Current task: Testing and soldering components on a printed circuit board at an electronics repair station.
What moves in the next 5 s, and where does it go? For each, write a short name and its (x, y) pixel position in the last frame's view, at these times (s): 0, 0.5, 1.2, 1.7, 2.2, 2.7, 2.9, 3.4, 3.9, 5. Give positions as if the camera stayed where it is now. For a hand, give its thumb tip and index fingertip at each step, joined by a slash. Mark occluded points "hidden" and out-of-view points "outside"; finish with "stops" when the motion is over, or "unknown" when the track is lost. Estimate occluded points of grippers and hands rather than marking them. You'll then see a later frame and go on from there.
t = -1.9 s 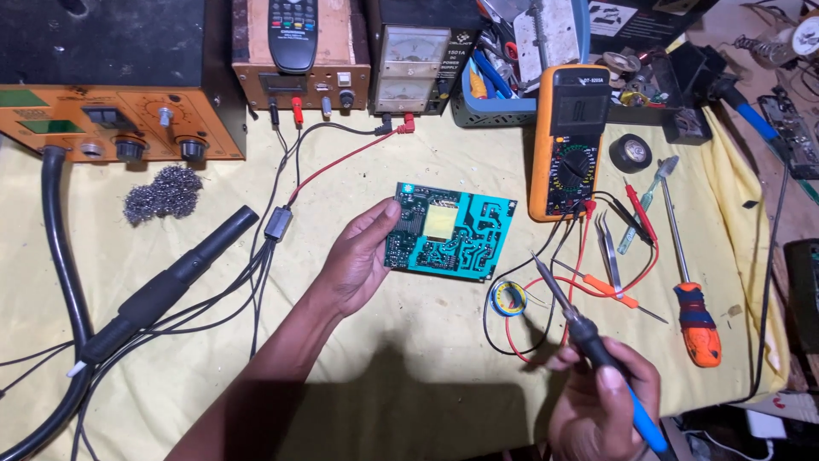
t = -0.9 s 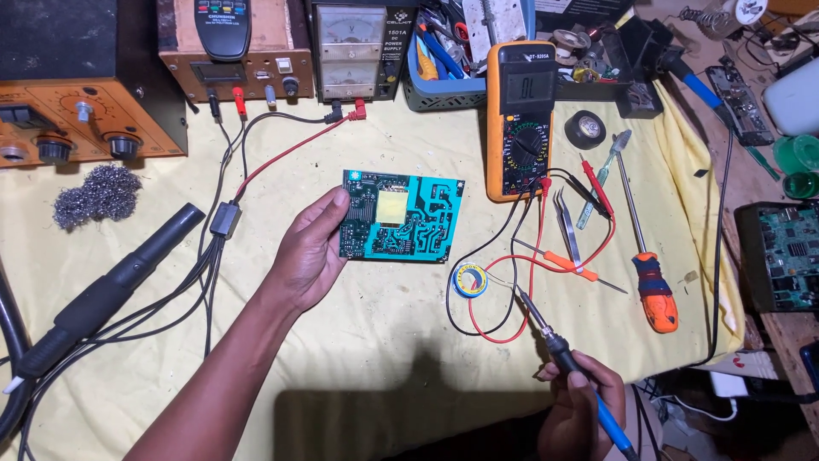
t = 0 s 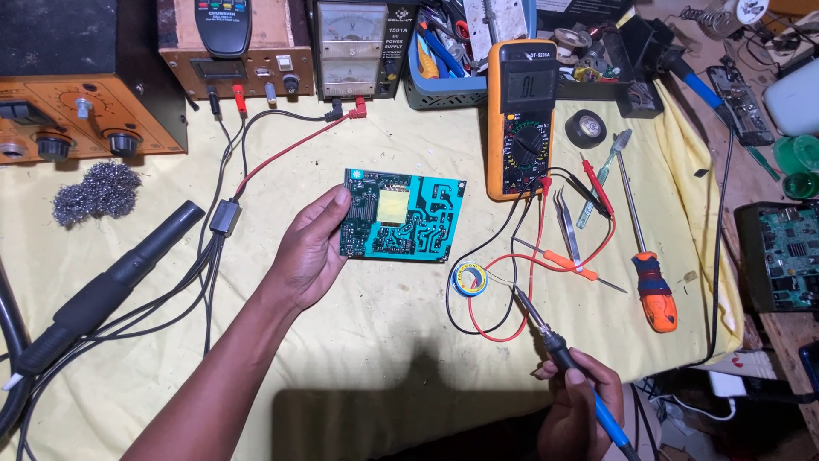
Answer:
green printed circuit board: (402, 215) (403, 218) (415, 231) stops
blue-handled soldering iron: (567, 364) (575, 354) (469, 272) (468, 267) (467, 266) (471, 264) (472, 264) (473, 263) (470, 260) (468, 277)
left hand: (348, 193)/(375, 185) (349, 193)/(379, 188) (360, 208)/(381, 194) (360, 206)/(381, 193) (359, 204)/(387, 199) (359, 203)/(387, 201) (360, 204)/(388, 200) (360, 205)/(387, 199) (359, 204)/(387, 201) (360, 203)/(385, 194)
right hand: (572, 371)/(575, 355) (598, 368)/(582, 344) (478, 287)/(477, 261) (476, 281)/(478, 258) (475, 280)/(477, 258) (482, 274)/(478, 254) (486, 272)/(479, 253) (486, 272)/(481, 253) (486, 270)/(478, 252) (473, 280)/(477, 267)

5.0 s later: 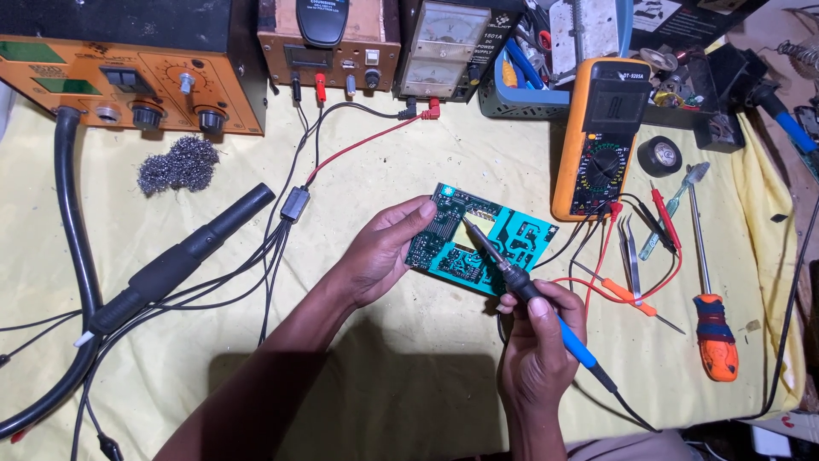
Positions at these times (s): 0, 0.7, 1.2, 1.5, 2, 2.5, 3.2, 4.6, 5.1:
blue-handled soldering iron: (531, 298) (574, 331) (643, 399) (640, 403) stops
left hand: (432, 209)/(454, 201) (431, 210)/(448, 195) (433, 209)/(454, 199) (435, 210)/(460, 201) (435, 212)/(451, 197) (433, 211)/(446, 193) (450, 226)/(455, 209) (443, 221)/(453, 218) (443, 223)/(451, 223)
right hand: (538, 303)/(541, 289) (585, 344)/(584, 319) (646, 412)/(653, 393) (647, 412)/(649, 394) stops

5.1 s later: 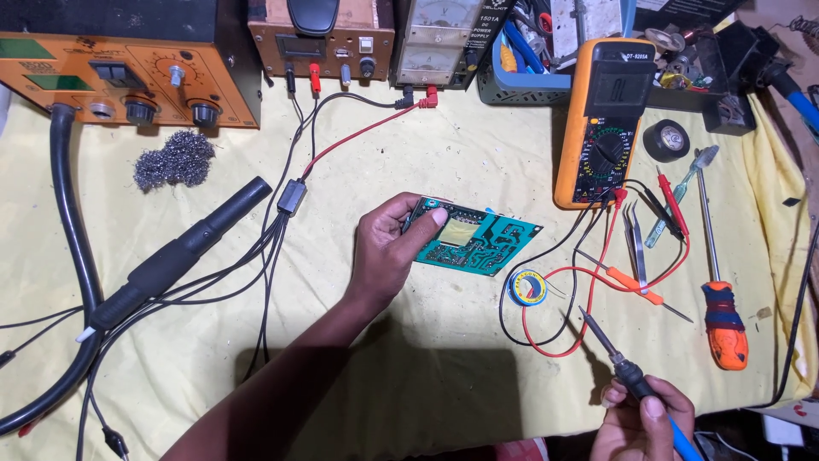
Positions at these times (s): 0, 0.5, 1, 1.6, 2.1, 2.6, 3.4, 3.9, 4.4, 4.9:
blue-handled soldering iron: (640, 388) (640, 389) (639, 388) (635, 384) (631, 382) (632, 381) (641, 381) (539, 304) (520, 283) (516, 280)
left hand: (439, 212)/(448, 213) (440, 211)/(449, 211) (441, 210)/(450, 199) (439, 212)/(449, 197) (439, 212)/(448, 195) (441, 213)/(449, 196) (409, 192)/(448, 197) stops
right hand: (649, 403)/(651, 383) (649, 403)/(652, 384) (647, 404)/(649, 384) (641, 390)/(646, 378) (638, 386)/(641, 374) (639, 387)/(644, 375) (648, 394)/(655, 378) (530, 316)/(548, 294) (511, 294)/(528, 274) (507, 291)/(524, 269)

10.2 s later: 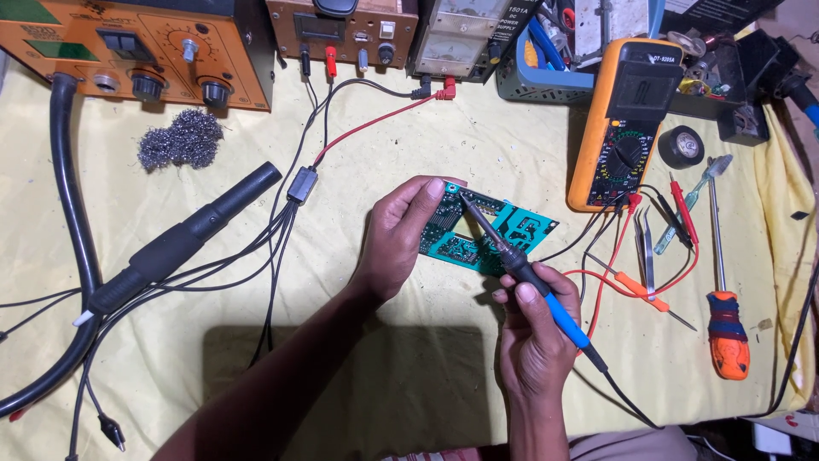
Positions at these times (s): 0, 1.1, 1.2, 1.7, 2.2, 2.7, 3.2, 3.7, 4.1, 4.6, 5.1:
blue-handled soldering iron: (529, 278) (525, 269) (526, 269) (525, 269) (524, 271) (562, 289) (675, 366) (667, 369) stops
left hand: (438, 183)/(465, 188) (435, 181)/(457, 174) (434, 181)/(459, 175) (435, 181)/(457, 176) (434, 180)/(457, 177) (436, 181)/(458, 174) (448, 197)/(459, 179) (461, 207)/(462, 183) stops
right hand: (522, 289)/(539, 271) (520, 279)/(534, 258) (518, 277)/(532, 256) (518, 278)/(533, 255) (519, 282)/(532, 259) (565, 301)/(569, 278) (684, 381)/(681, 361) (676, 381)/(675, 362) stops

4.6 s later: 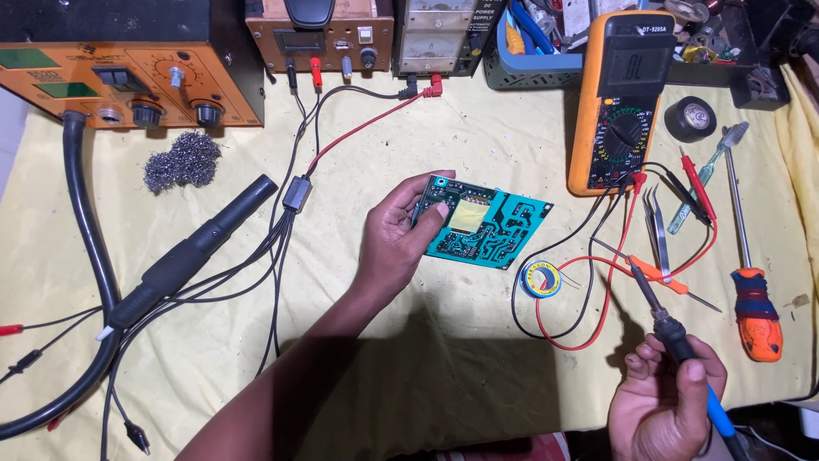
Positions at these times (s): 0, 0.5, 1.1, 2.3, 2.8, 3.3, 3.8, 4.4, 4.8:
left hand: (442, 206)/(449, 176) (442, 206)/(450, 178) (441, 207)/(450, 175) (451, 210)/(453, 176) (450, 211)/(455, 179) (450, 212)/(453, 176) (451, 213)/(453, 172) (422, 195)/(444, 187) (422, 195)/(447, 182)

